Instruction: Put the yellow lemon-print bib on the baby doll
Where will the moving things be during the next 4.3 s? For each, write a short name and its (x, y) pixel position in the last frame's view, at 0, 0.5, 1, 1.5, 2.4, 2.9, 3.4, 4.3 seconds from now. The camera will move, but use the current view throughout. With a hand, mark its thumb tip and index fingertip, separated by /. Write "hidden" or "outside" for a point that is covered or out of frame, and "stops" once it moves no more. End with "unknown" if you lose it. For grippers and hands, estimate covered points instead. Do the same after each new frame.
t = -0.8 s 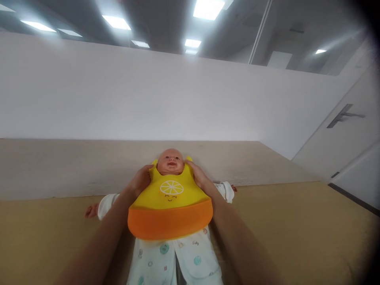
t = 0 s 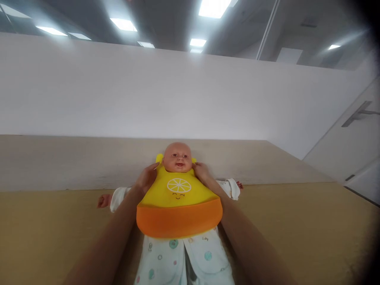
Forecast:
yellow lemon-print bib: (179, 196) (178, 201) (178, 204) (177, 204) (176, 207) stops
left hand: (163, 165)/(173, 162) (162, 166)/(171, 161) (160, 163)/(168, 159) (165, 167)/(173, 166) (165, 173)/(168, 168) (168, 174)/(170, 168) (166, 168)/(166, 161) (164, 170)/(165, 169)
right hand: (189, 165)/(190, 167) (187, 167)/(183, 163) (182, 169)/(177, 170) (185, 170)/(183, 165) (186, 168)/(183, 164) (186, 169)/(183, 165) (184, 168)/(179, 163) unknown

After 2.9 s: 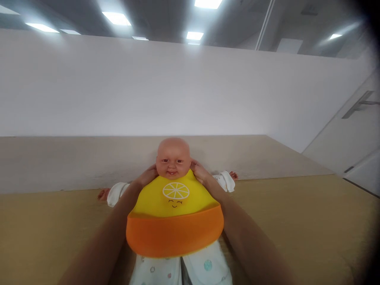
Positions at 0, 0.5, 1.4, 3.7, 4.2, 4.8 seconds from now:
left hand: (166, 172)/(167, 166) (163, 166)/(164, 159) (161, 168)/(162, 167) stops

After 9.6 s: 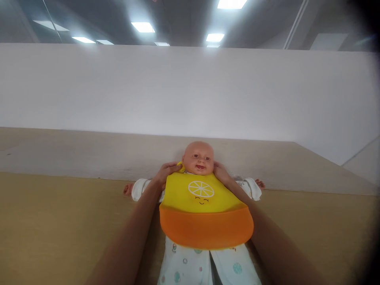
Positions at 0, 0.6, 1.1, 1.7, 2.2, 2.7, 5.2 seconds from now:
yellow lemon-print bib: (203, 204) (203, 205) (203, 205) (203, 206) (203, 206) (203, 206) (195, 198)
baby doll in white pajamas: (204, 219) (204, 219) (204, 220) (204, 220) (204, 221) (204, 220) (196, 214)
left hand: (184, 166)/(183, 168) (184, 168)/(182, 171) (178, 174)/(175, 176) (179, 163)/(178, 170) stops

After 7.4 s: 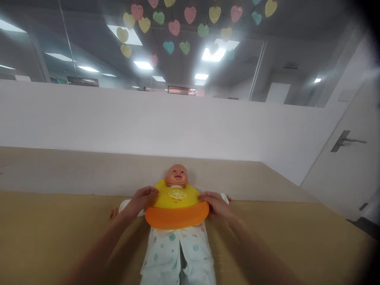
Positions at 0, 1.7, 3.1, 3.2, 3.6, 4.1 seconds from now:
left hand: (157, 192)/(157, 194) (138, 202)/(147, 204) unknown
right hand: (200, 197)/(198, 201) (201, 205)/(197, 202) (212, 204)/(216, 202) (213, 203)/(217, 202) (220, 207)/(223, 205) (208, 218)/(201, 205)

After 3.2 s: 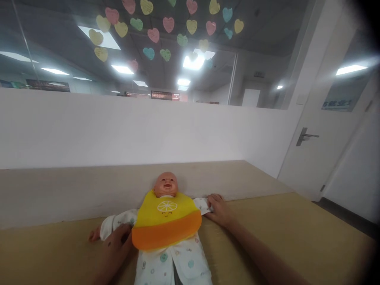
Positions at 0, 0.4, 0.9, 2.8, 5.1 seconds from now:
right hand: (206, 210)/(210, 208) (213, 214)/(215, 210) (202, 228)/(195, 215) (218, 221)/(218, 207) (213, 215)/(212, 205)

